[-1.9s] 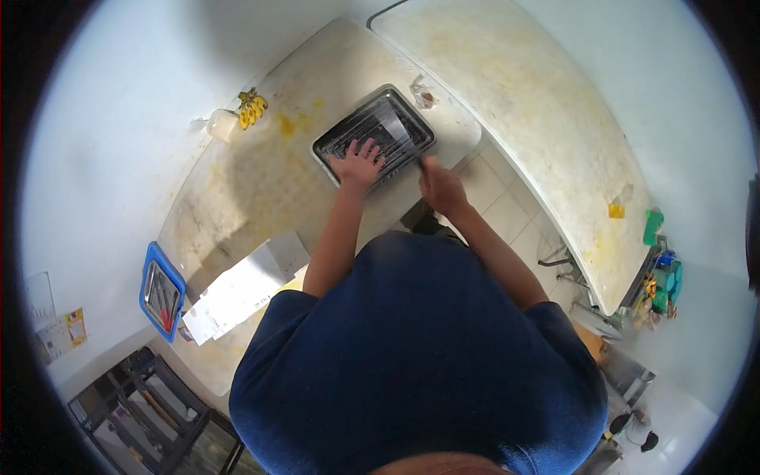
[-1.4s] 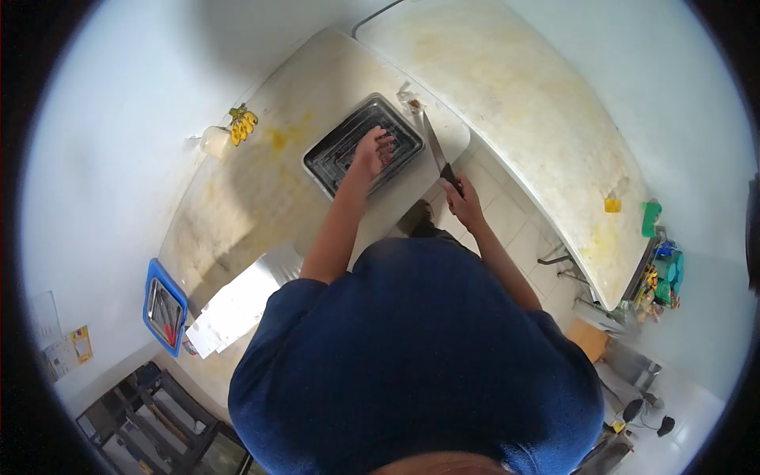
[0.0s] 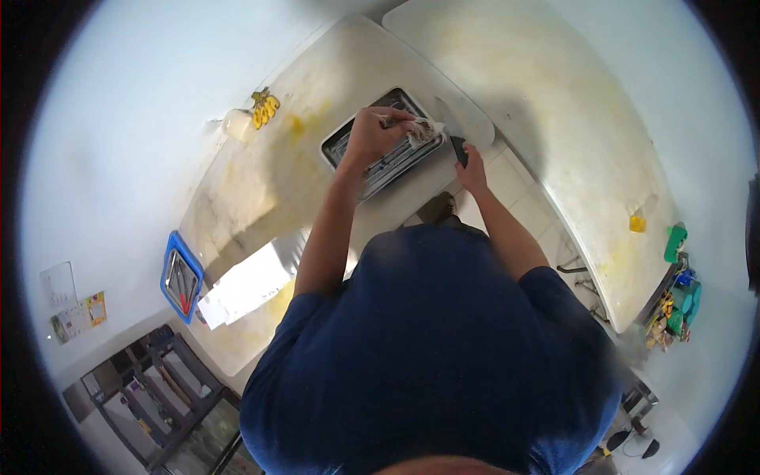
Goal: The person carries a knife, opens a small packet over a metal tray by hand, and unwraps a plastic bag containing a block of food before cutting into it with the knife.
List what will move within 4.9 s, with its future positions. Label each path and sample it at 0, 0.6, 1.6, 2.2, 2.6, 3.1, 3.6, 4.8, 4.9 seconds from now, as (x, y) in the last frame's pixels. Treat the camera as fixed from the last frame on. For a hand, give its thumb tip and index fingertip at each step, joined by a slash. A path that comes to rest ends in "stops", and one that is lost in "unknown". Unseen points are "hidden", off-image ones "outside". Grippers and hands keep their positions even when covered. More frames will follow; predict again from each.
large kitchen knife with black handle: (452, 129) (436, 116) stops
small clear packet with brown contents: (422, 132) (427, 150) (414, 128) (409, 142) (409, 155) (416, 141) (410, 162) (397, 159) (396, 159)
left hand: (409, 127)/(411, 122) (420, 168)/(420, 165) (404, 128)/(402, 128) (406, 136)/(406, 136) (407, 151)/(406, 148) (410, 167)/(413, 159) (405, 171)/(409, 162) (396, 165)/(393, 157) (397, 165)/(393, 157)
right hand: (457, 161)/(466, 148) (426, 156)/(418, 161) (417, 152)/(415, 145) (415, 143)/(416, 151) (418, 151)/(415, 158) (419, 154)/(419, 155) (413, 170)/(411, 173) (400, 161)/(404, 158) (400, 161)/(403, 159)

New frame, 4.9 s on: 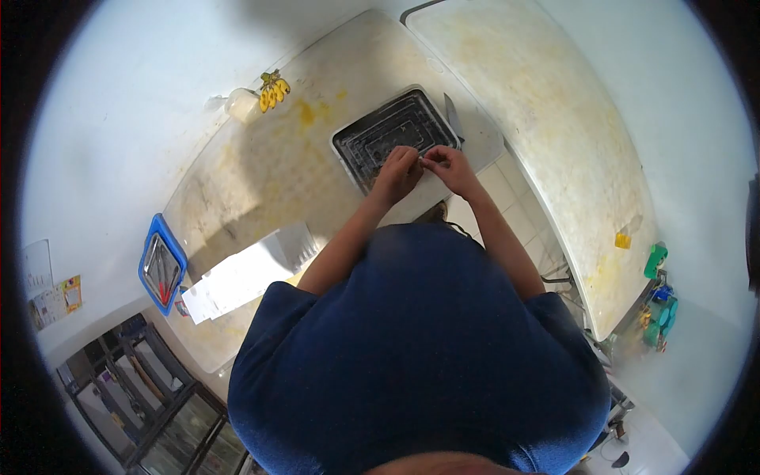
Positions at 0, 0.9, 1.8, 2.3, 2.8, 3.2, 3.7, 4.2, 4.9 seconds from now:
small clear packet with brown contents: (420, 160) (428, 154) (430, 155) (429, 147) (427, 151) (386, 146) (300, 132) (286, 123) (283, 126)
left hand: (420, 166)/(419, 158) (429, 158)/(428, 154) (434, 154)/(433, 143) (430, 154)/(431, 147) (423, 157)/(421, 153) (387, 143)/(384, 141) (288, 129)/(286, 132) (243, 107)/(225, 122) (243, 109)/(236, 111)
right hand: (424, 163)/(425, 161) (436, 158)/(435, 153) (439, 149)/(435, 145) (438, 153)/(438, 146) (428, 155)/(428, 150) (393, 142)/(388, 141) (301, 123)/(300, 125) (286, 120)/(290, 118) (296, 150)/(297, 134)

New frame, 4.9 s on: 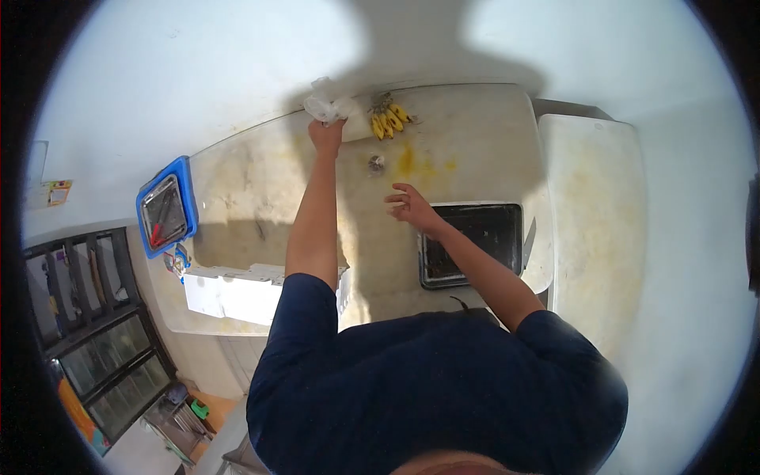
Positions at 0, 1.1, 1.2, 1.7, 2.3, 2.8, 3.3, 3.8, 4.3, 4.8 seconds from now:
knotted plastic bag with white food block: (342, 118) (570, 382) (572, 416) outside (587, 380) (578, 367) (582, 335) (609, 333) (609, 331) (601, 337)
left hand: (346, 117)/(336, 111) (564, 439)/(631, 377) (553, 464)/(625, 416) outside/(630, 433) (598, 419)/(609, 376) (603, 352)/(603, 328) (608, 311)/(608, 284) (613, 355)/(622, 311) (597, 353)/(630, 335) (584, 370)/(620, 335)
right hand: (389, 211)/(393, 187) (553, 370)/(561, 329) (560, 395)/(569, 357) (572, 435)/(585, 402) (581, 377)/(587, 337) (559, 393)/(587, 342) (565, 361)/(586, 320) (619, 354)/(622, 312) (629, 330)/(627, 299) (618, 310)/(614, 290)

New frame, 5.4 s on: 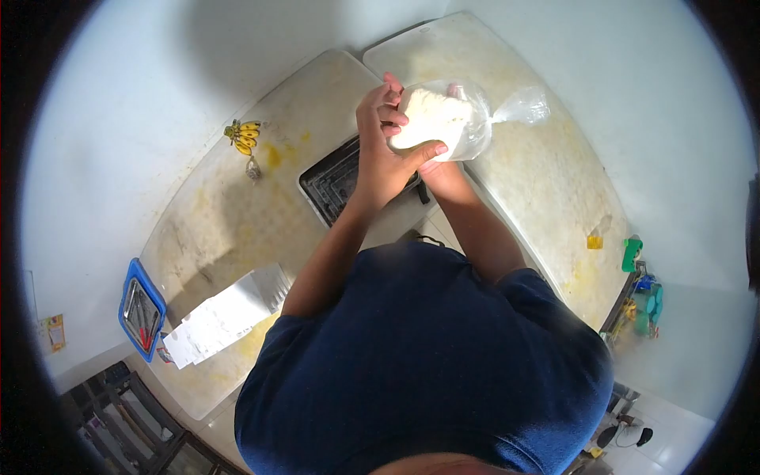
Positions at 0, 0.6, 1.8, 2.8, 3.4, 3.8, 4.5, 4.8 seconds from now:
knotted plastic bag with white food block: (437, 121) (440, 131) (391, 100) (387, 95) (408, 94) (411, 110) (331, 172) (291, 235)
left hand: (444, 152)/(390, 91) (452, 160)/(381, 98) (403, 114)/(360, 81) (381, 93)/(354, 64) (401, 92)/(370, 63) (414, 114)/(379, 79) (351, 184)/(314, 172) (300, 235)/(273, 231)
right hand: (461, 89)/(391, 75) (472, 96)/(388, 77) (445, 90)/(400, 85) (426, 99)/(411, 94) (452, 99)/(423, 91) (448, 109)/(420, 93) (338, 153)/(315, 161) (279, 208)/(262, 223)

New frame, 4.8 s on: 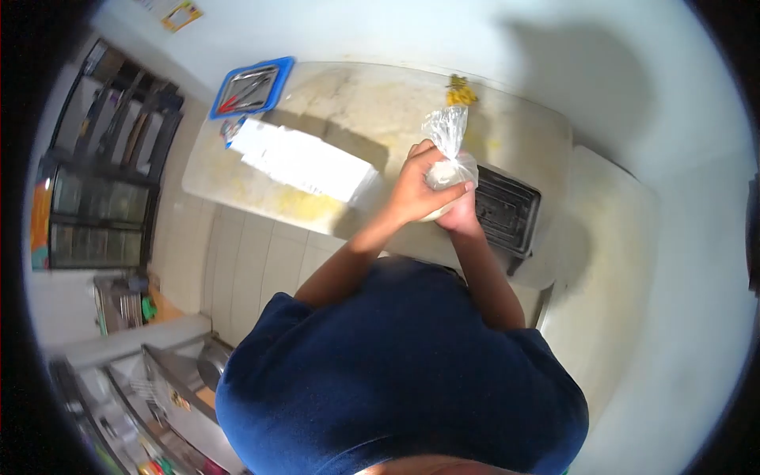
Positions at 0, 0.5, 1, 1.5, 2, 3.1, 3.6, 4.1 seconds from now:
knotted plastic bag with white food block: (450, 180) (409, 201) (398, 220) (406, 236) (411, 239) (438, 243) (440, 255) (446, 286)
left hand: (465, 188)/(455, 164) (412, 190)/(405, 184) (402, 206)/(390, 206) (424, 232)/(399, 211) (420, 226)/(414, 220) (465, 249)/(444, 214) (468, 262)/(443, 228) (458, 276)/(463, 270)
right hand: (458, 159)/(436, 151) (416, 172)/(394, 175) (404, 186)/(376, 195) (409, 201)/(381, 209) (420, 202)/(390, 207) (433, 211)/(412, 211) (445, 226)/(425, 225) (446, 253)/(426, 252)

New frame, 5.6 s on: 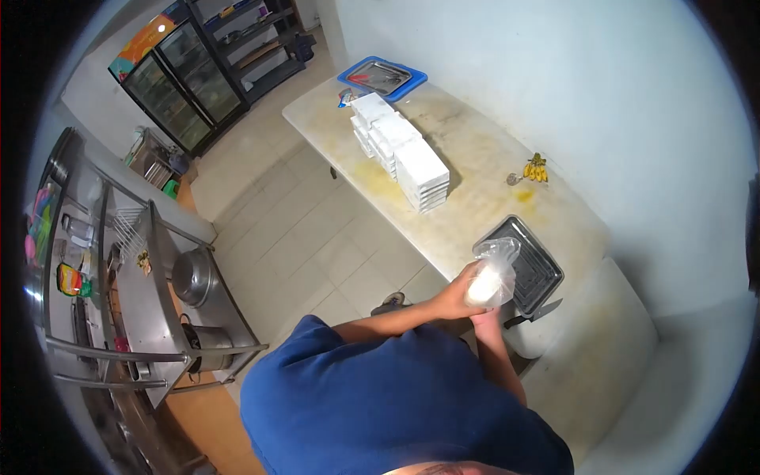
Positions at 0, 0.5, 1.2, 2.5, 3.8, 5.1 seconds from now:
knotted plastic bag with white food block: (488, 283) (483, 267) (483, 260) (460, 267) (427, 275) (484, 302)
left hand: (485, 311)/(485, 261) (478, 286)/(485, 251) (478, 281)/(491, 237) (486, 226)/(472, 248) (472, 257)/(459, 274) (480, 270)/(490, 309)
right hand: (502, 288)/(487, 276) (494, 266)/(480, 253) (493, 260)/(478, 249) (482, 259)/(465, 253) (431, 276)/(440, 263) (493, 290)/(486, 284)

